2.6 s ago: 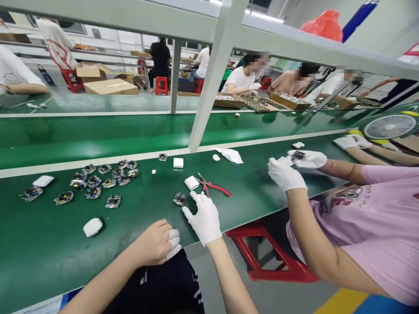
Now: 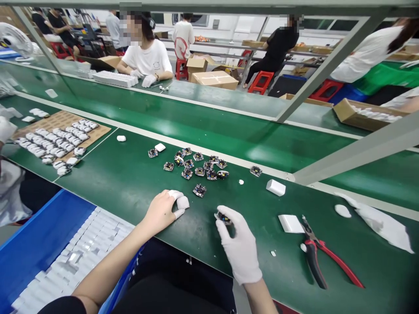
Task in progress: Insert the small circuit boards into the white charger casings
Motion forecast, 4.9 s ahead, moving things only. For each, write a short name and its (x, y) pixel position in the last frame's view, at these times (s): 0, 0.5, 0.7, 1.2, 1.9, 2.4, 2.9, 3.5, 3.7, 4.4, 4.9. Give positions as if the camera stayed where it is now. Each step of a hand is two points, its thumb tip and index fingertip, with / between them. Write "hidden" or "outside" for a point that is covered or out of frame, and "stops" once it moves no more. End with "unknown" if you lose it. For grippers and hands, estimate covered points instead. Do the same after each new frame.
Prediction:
small circuit board with white pad: (223, 218) (255, 228) (253, 232) (268, 247) (309, 285) (235, 234) (213, 224) (207, 225) (206, 226) (206, 228) hidden
white charger casing: (276, 188) (276, 188) (276, 188) (276, 188) (277, 194) (204, 222) (203, 224) (202, 224) (202, 224) (202, 230) (196, 218)
white-covered rounded circuit board: (183, 202) (205, 212) (197, 202) (181, 192) (162, 179) stops
left hand: (181, 209)/(183, 197) (201, 219)/(207, 205) (195, 208)/(197, 196) (195, 190)/(191, 170) (281, 206)/(284, 195) (203, 233)/(209, 208) (198, 233)/(208, 217) (196, 234)/(207, 219) (196, 234)/(206, 217) (198, 233)/(209, 218) (197, 217)/(200, 209)
right hand: (221, 219)/(218, 207) (246, 219)/(248, 210) (248, 227)/(246, 215) (268, 235)/(260, 220) (339, 297)/(294, 261) (246, 239)/(238, 220) (212, 228)/(217, 213) (204, 230)/(203, 213) (204, 229)/(203, 212) (198, 228)/(200, 212) (208, 234)/(212, 208)

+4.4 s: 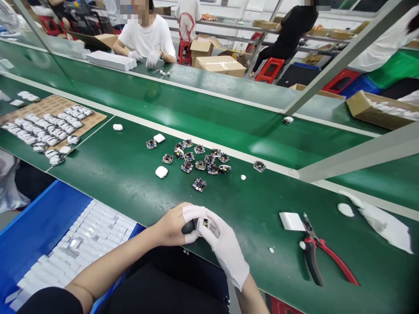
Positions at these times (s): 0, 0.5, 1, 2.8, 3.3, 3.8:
small circuit board with white pad: (205, 224) hidden hidden hidden hidden (257, 253)
white charger casing: (200, 226) (195, 214) (213, 228) (234, 252) (252, 269) (248, 251)
left hand: (197, 229)/(209, 215) (196, 214)/(199, 206) (204, 213)/(216, 232) unknown
right hand: (197, 225)/(200, 208) (207, 232)/(212, 204) (212, 240)/(217, 218) (234, 278)/(243, 261) (255, 301)/(260, 279) (262, 259)/(250, 242)

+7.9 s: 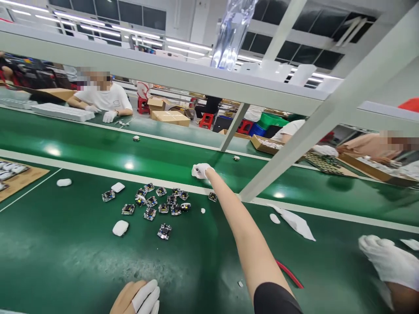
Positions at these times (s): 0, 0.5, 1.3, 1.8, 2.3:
white charger casing: hidden (172, 168) (170, 191) stops
small circuit board with white pad: (213, 197) (213, 197) (213, 197) (212, 211) outside

